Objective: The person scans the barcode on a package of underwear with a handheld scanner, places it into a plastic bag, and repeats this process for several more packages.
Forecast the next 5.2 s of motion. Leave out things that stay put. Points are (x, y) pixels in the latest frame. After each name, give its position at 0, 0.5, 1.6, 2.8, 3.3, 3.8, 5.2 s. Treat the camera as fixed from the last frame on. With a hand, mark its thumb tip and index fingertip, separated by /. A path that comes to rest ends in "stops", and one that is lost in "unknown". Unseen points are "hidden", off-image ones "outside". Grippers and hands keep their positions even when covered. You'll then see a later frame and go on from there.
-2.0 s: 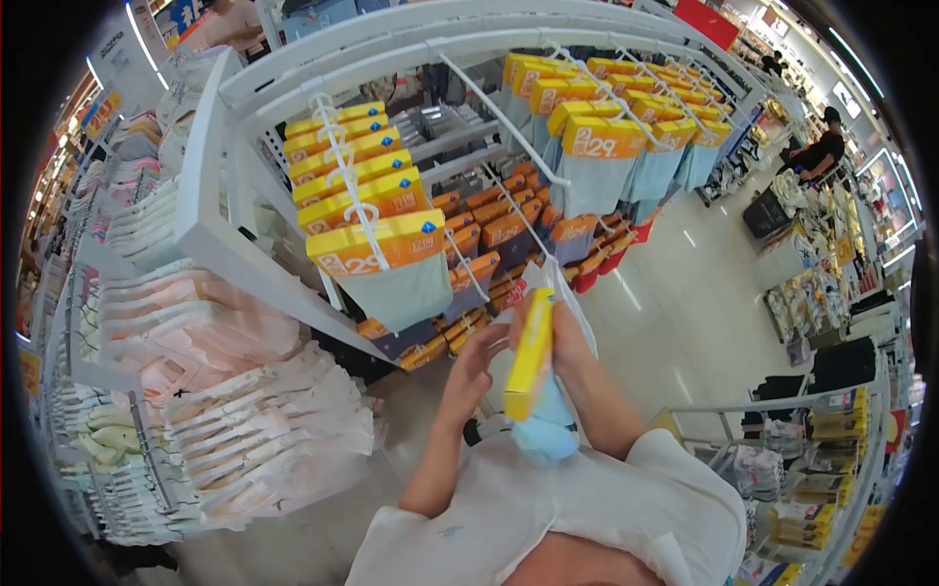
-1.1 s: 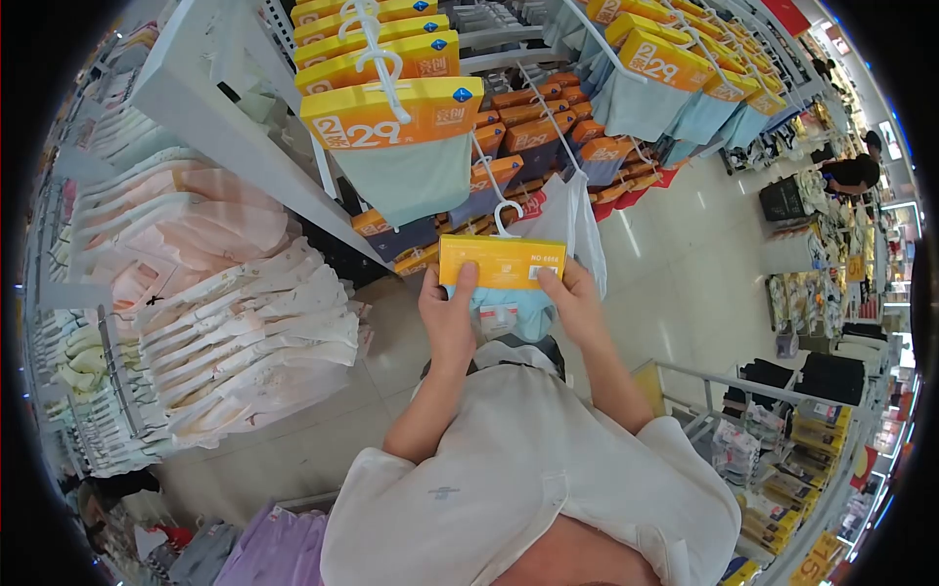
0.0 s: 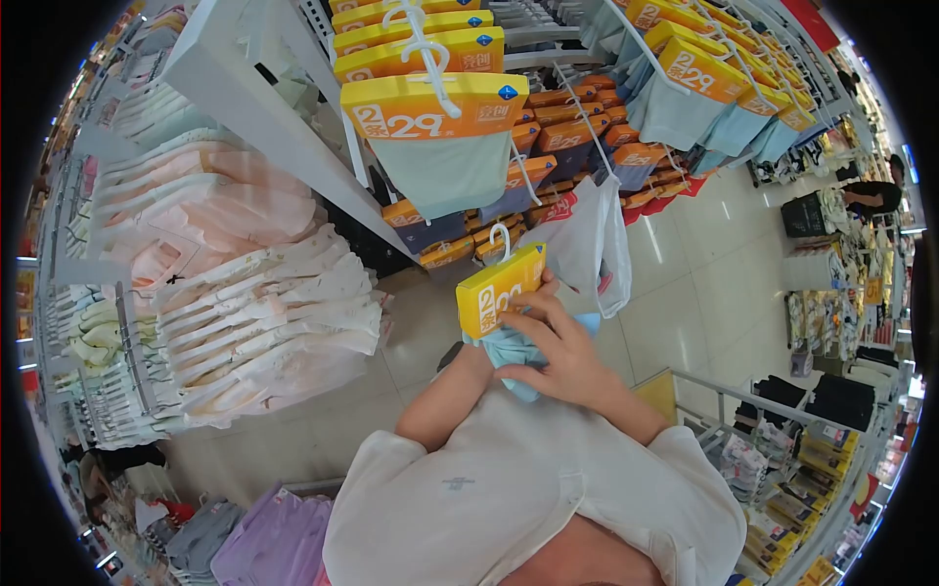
light blue underwear pack with yellow header: (509, 312) (537, 283) (531, 282) (517, 270) (556, 270) (583, 228) (574, 25)
left hand: (507, 268)/(542, 271) (487, 251)/(500, 246) (502, 263)/(513, 260) (497, 258)/(506, 251) (546, 262)/(543, 251) (589, 211)/(584, 205) (515, 264)/(502, 241)
right hand: (506, 369)/(508, 321) (554, 295)/(567, 269) (568, 384)/(573, 379) (607, 351)/(610, 349) (601, 391)/(604, 395) (684, 298)/(689, 301) (625, 16)/(636, 16)

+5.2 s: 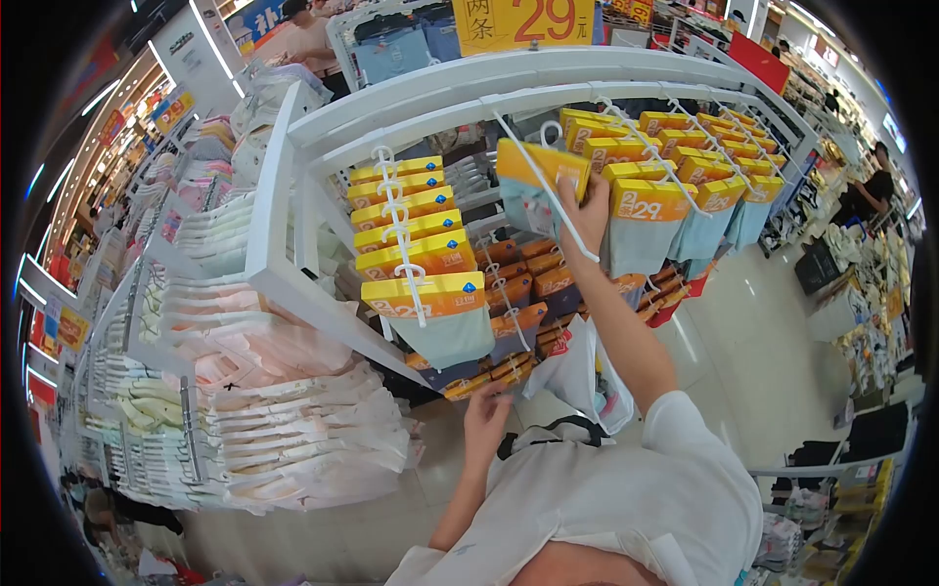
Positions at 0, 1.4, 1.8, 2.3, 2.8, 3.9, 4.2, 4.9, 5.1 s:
light blue underwear pack with yellow header: (538, 188) (545, 227) (497, 178) stops
light blue underwear pack with yellow header: hidden hidden hidden hidden hidden (607, 377) (622, 375) (597, 364) (602, 356)
white plastic bag: (581, 375) (581, 375) (581, 375) (581, 375) (608, 354) (644, 346) (682, 357) stops
left hand: (507, 400)/(498, 383) (548, 354)/(526, 331) (547, 376)/(534, 361) (563, 388)/(556, 378) (596, 386)/(572, 381) (586, 384)/(566, 370) (629, 369)/(617, 348) (607, 346)/(602, 339) (614, 362)/(594, 346)
right hand: (566, 181)/(580, 173) (589, 214)/(590, 202) (542, 148)/(541, 137) (559, 214)/(576, 185) (611, 387)/(610, 375) (644, 373)/(649, 366) (676, 348)/(667, 343) (644, 367)/(646, 361) (645, 371)/(667, 335)

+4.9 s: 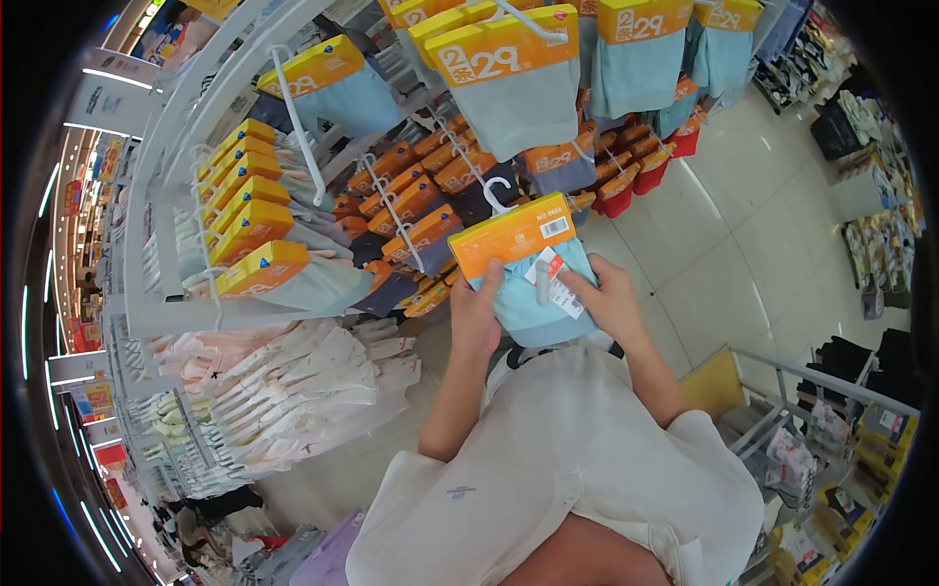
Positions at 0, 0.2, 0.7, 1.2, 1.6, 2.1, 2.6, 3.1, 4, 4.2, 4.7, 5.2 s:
light blue underwear pack with yellow header: (527, 268) (526, 259) (538, 287) (509, 290) (478, 275) (465, 246) (348, 111) (344, 105) stops
left hand: (495, 261)/(496, 248) (513, 279)/(489, 258) (500, 288)/(456, 256) (454, 269)/(459, 268) (418, 280)/(425, 275) (409, 280)/(391, 265) (417, 315)/(394, 302) (431, 313)/(416, 300) (502, 315)/(496, 304) (513, 315)/(506, 305) (504, 318)/(500, 311) (533, 296)/(506, 264)
right hand: (563, 279)/(572, 266) (550, 291)/(580, 236) (557, 255)/(550, 240) (524, 269)/(530, 240) (496, 252)/(499, 220) (472, 215)/(475, 186) (352, 73)/(365, 48) (342, 63)/(353, 43) (558, 291)/(557, 282) (544, 284)/(549, 267) (525, 260)/(534, 246) (585, 274)/(599, 253)

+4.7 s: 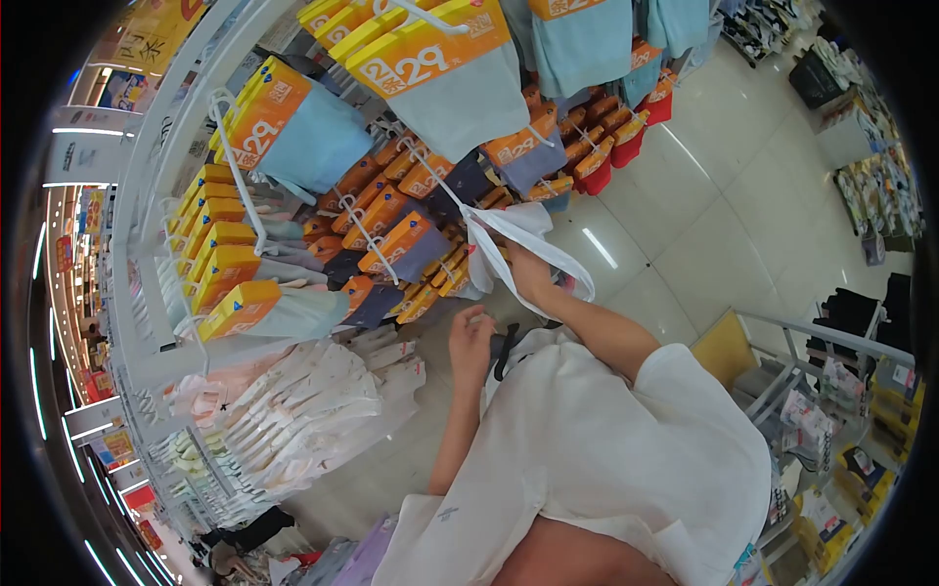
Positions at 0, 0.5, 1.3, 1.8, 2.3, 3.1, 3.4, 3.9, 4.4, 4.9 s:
gray and purple underwear pack with yellow header: hidden (522, 282) (491, 265) (500, 269) (518, 280) (480, 274) (472, 269) (453, 252) (453, 256) (460, 262)
left hand: (486, 318)/(482, 310) (506, 295)/(475, 266) (461, 288)/(437, 274) (484, 288)/(424, 262) (486, 282)/(452, 260) (427, 301)/(427, 273) (421, 293)/(424, 268) (398, 278)/(415, 249) (402, 282)/(418, 255) (409, 294)/(416, 266)
right hand: (503, 255)/(510, 239) (554, 267)/(568, 242) (506, 302)/(529, 248) (532, 255)/(525, 237) (545, 264)/(543, 244) (606, 289)/(620, 290) (608, 313)/(611, 316) (596, 298)/(596, 289) (579, 283)/(584, 268) (617, 330)/(623, 334)

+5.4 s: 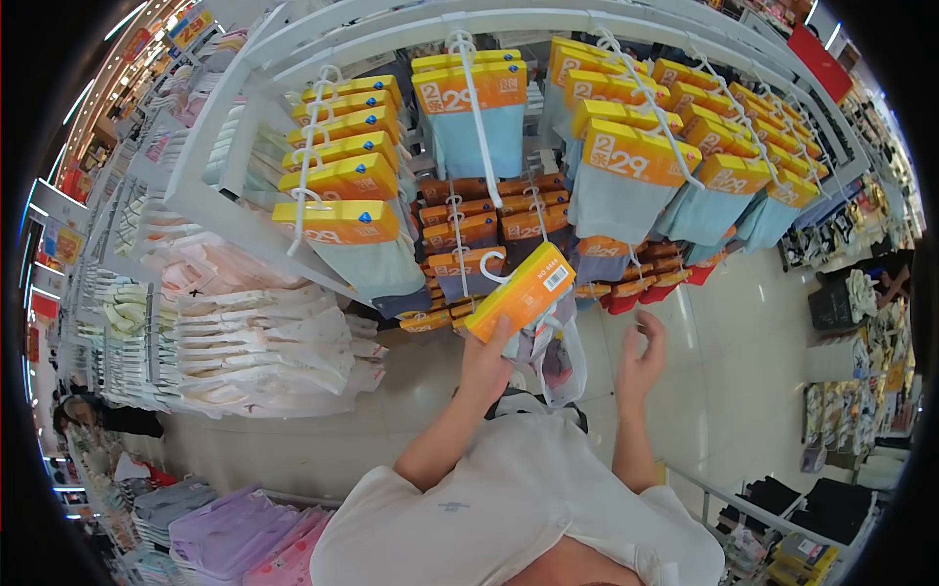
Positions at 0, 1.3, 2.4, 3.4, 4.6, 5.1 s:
gray and purple underwear pack with yellow header: (525, 303) (493, 150) (476, 131) stops
gray and purple underwear pack with yellow header: hidden hidden hidden hidden (529, 343) (512, 318)
white plastic bag: (559, 360) (559, 360) (559, 360) (544, 330) (527, 274) (527, 274)
left hand: (500, 316)/(508, 298) (458, 314)/(455, 274) (489, 324)/(489, 298) (509, 347)/(503, 345) (507, 334)/(517, 312) (494, 323)/(491, 301)
right hand: (619, 337)/(637, 318) (514, 125)/(529, 116) (524, 176)/(548, 152) (540, 349)/(558, 327) (567, 339)/(576, 328) (523, 341)/(562, 312)

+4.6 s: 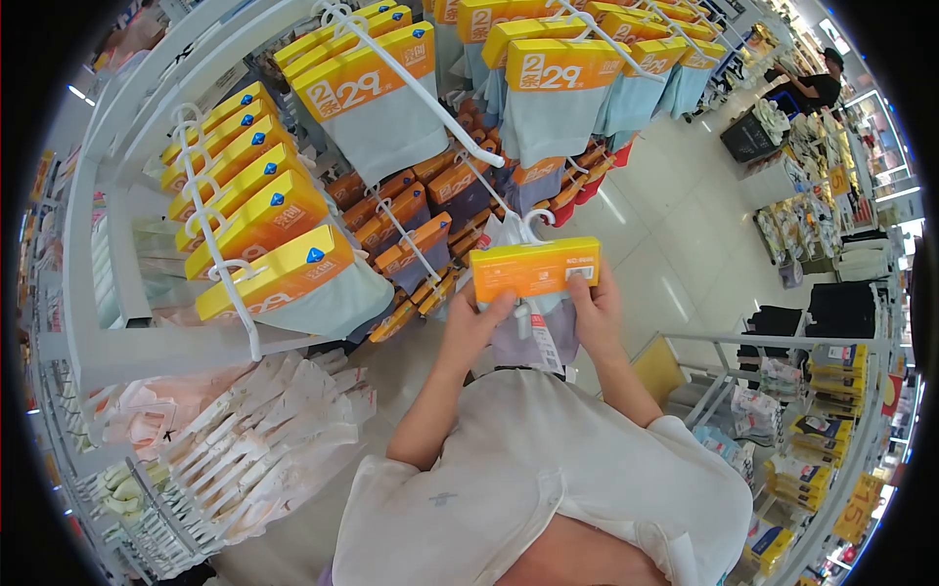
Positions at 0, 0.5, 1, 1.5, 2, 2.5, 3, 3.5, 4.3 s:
gray and purple underwear pack with yellow header: (536, 296) (505, 280) (516, 273) (520, 296) (518, 303) (502, 285) (522, 278) (478, 271) (480, 282)
left hand: (511, 299)/(505, 271) (491, 295)/(473, 274) (510, 316)/(479, 276) (501, 295)/(480, 267) (502, 304)/(493, 278) (487, 291)/(478, 273) (498, 295)/(468, 261) (448, 292)/(466, 265) (448, 296)/(457, 268)
right hand: (573, 275)/(573, 260) (534, 298)/(558, 251) (551, 261)/(545, 253) (551, 258)/(546, 254) (552, 255)/(545, 245) (523, 287)/(529, 256) (541, 283)/(550, 259) (501, 353)/(485, 331) (559, 375)/(558, 382)

